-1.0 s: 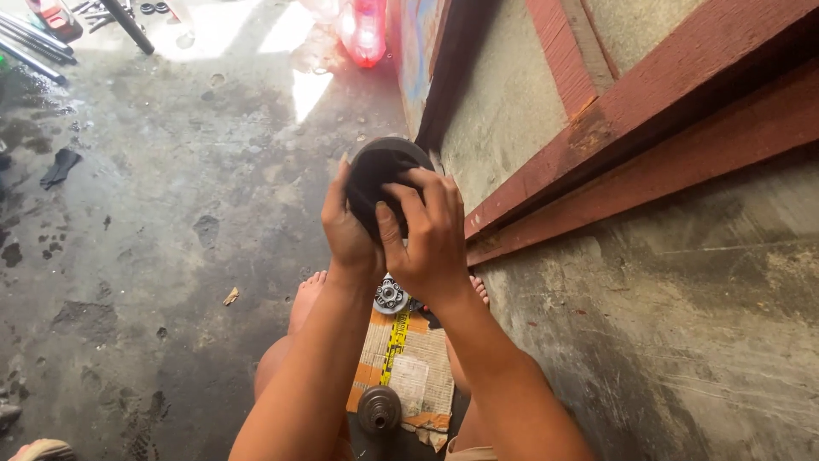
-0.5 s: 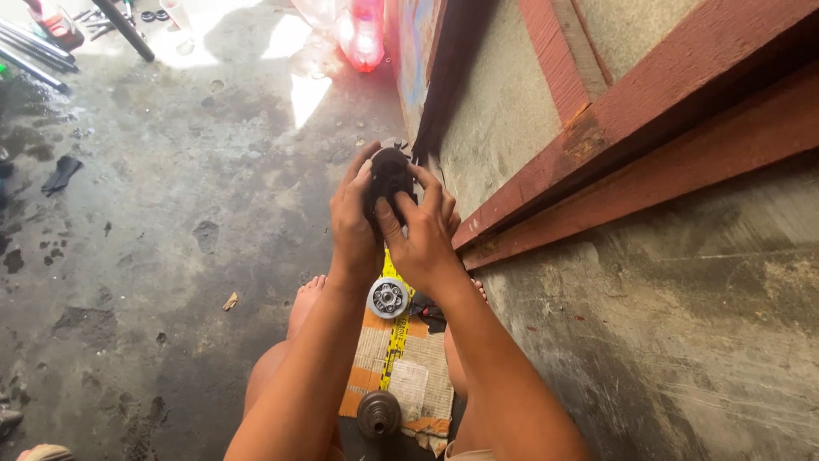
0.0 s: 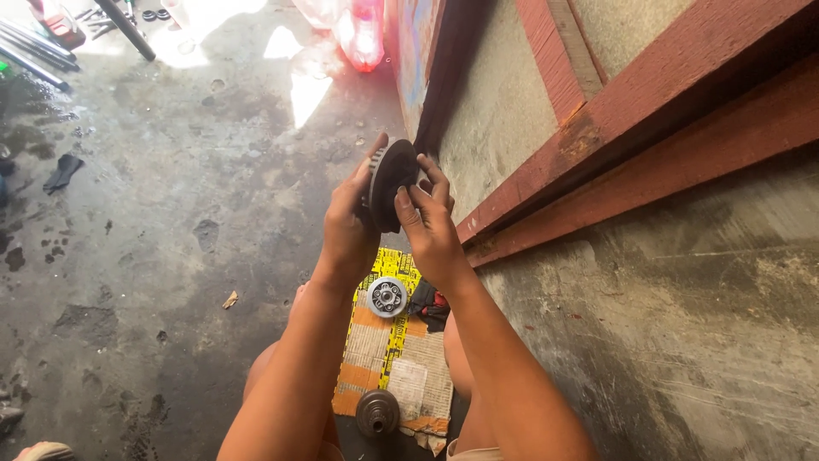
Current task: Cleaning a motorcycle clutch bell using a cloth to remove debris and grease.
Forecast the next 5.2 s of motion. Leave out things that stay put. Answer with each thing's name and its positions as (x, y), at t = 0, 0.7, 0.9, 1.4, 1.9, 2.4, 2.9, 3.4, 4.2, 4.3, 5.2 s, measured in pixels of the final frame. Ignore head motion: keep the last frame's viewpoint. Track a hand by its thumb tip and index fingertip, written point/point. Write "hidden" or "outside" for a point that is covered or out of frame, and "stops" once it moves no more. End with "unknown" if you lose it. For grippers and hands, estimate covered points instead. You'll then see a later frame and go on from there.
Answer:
round toothed metal clutch hub: (388, 183) (402, 169) (402, 170) (400, 170) (402, 171) (402, 173) (401, 172) (399, 171) (394, 174) (394, 174) (384, 171)
black cleaning cloth: (403, 179) (421, 161) (419, 162) (416, 163) (420, 165) (420, 165) (419, 165) (416, 164) (411, 165) stops
left hand: (365, 170)/(395, 142) (386, 166)/(397, 173) (384, 170)/(392, 175) (382, 170)/(391, 171) (381, 170)/(390, 170) (386, 171)/(395, 172) (385, 170)/(390, 170) (379, 165)/(381, 159) (370, 171)/(387, 161) (371, 170)/(388, 162) (352, 165)/(377, 164)
right hand: (400, 191)/(384, 187) (417, 180)/(409, 154) (407, 183)/(401, 156) (402, 185)/(397, 158) (407, 185)/(402, 159) (412, 185)/(408, 161) (408, 184)/(406, 161) (405, 182)/(402, 158) (400, 179)/(392, 173) (402, 178)/(389, 178) (405, 170)/(382, 177)

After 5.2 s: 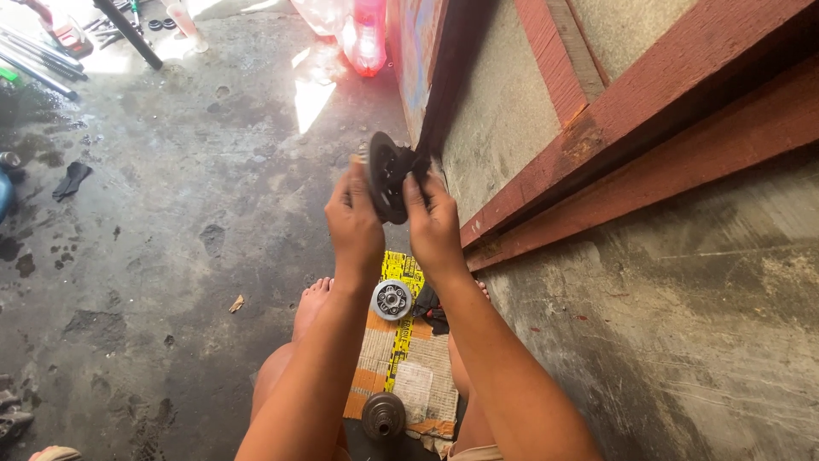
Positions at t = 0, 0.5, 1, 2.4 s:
round toothed metal clutch hub: (384, 177) (373, 184) (381, 184) (385, 205)
black cleaning cloth: (406, 168) (403, 178) (401, 186) (398, 195)
left hand: (352, 172)/(378, 171) (340, 173)/(371, 170) (352, 173)/(382, 174) (352, 177)/(379, 207)
right hand: (404, 176)/(382, 183) (395, 189)/(390, 183) (393, 193)/(402, 172) (387, 200)/(402, 175)

